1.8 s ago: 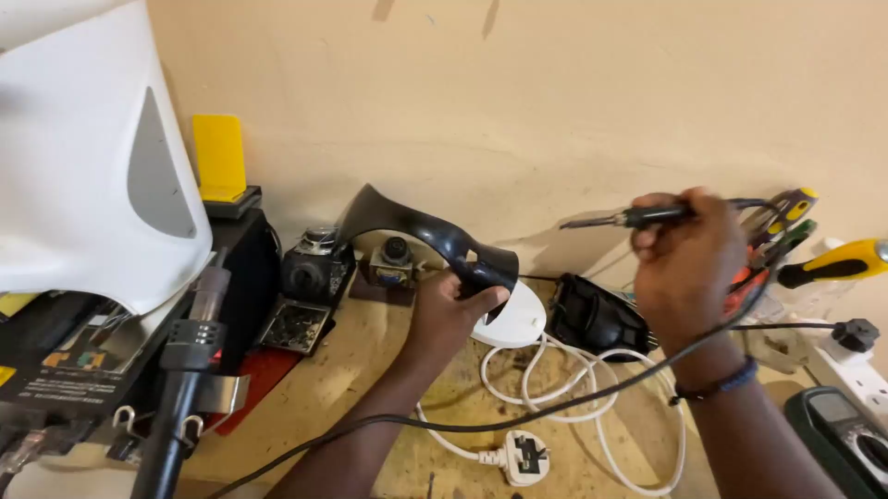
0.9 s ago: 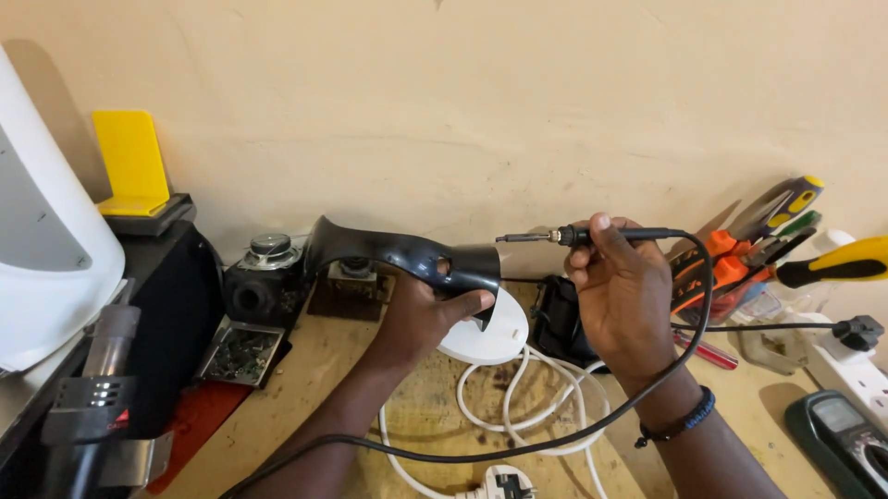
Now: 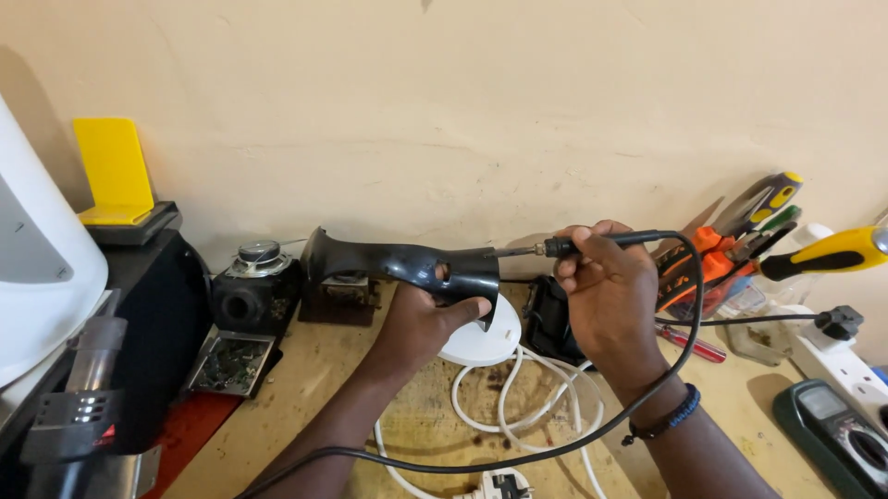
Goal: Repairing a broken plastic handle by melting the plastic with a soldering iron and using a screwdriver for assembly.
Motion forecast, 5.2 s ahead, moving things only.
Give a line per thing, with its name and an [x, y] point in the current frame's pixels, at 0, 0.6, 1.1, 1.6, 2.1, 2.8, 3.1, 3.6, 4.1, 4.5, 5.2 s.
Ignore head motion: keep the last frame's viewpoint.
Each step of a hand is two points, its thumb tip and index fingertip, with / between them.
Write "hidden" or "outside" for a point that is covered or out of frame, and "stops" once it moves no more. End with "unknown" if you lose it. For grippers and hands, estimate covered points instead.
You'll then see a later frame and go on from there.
left hand: [488, 308]/[480, 280] [487, 310]/[479, 285] [487, 313]/[473, 288] [484, 314]/[471, 283] [491, 304]/[475, 262] stops
right hand: [579, 230]/[593, 230] [573, 237]/[588, 235] [572, 235]/[593, 237] [570, 240]/[592, 240] stops

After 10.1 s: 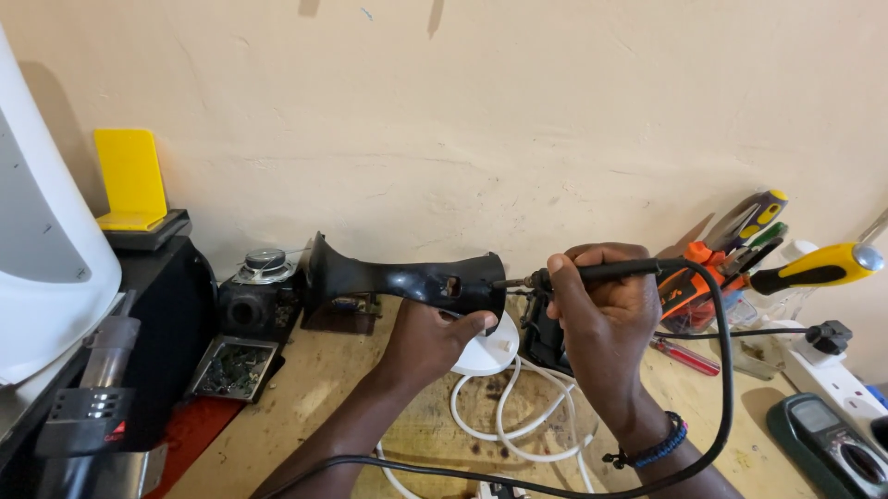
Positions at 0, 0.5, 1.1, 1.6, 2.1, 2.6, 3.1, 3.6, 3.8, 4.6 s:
right hand: [558, 255]/[579, 259] [559, 262]/[580, 261] [554, 261]/[574, 262] [551, 263]/[572, 263] [552, 263]/[571, 265] [545, 266]/[574, 271] [543, 267]/[570, 270] [547, 269]/[573, 270] [570, 258]/[595, 264] [550, 267]/[579, 272]

